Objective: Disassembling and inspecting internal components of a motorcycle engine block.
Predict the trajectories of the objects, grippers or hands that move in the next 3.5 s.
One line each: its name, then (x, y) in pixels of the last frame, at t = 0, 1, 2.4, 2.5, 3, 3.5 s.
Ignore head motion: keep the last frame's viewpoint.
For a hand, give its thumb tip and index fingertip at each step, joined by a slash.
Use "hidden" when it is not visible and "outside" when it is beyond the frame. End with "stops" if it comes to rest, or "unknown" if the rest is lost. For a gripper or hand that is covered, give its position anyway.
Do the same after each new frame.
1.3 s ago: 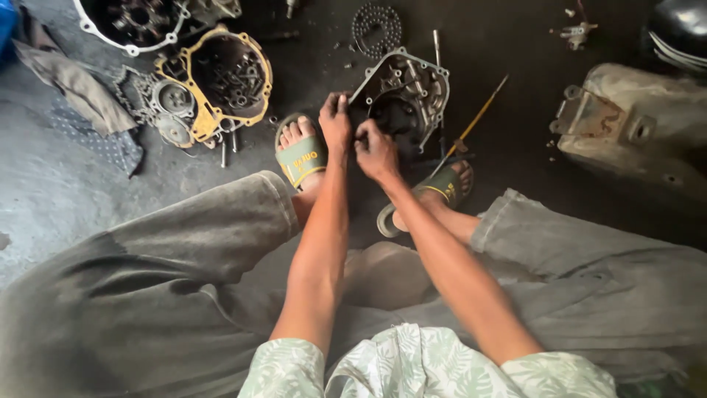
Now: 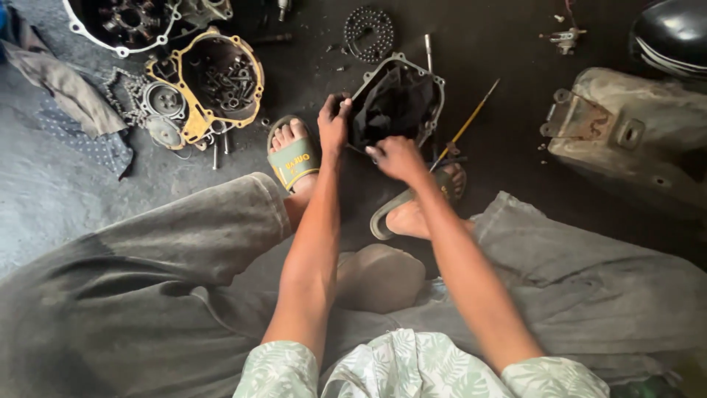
metal engine side cover: (398, 102) (398, 104) (378, 73) stops
dark cleaning rag: (395, 106) (389, 107) (379, 84) stops
left hand: (349, 100)/(348, 99) (335, 99)/(351, 95) (346, 96)/(336, 92) stops
right hand: (369, 147)/(379, 147) (335, 108)/(349, 96) (361, 129)/(367, 113) (356, 131)/(364, 112) (349, 139)/(361, 104) (371, 130)/(369, 116)

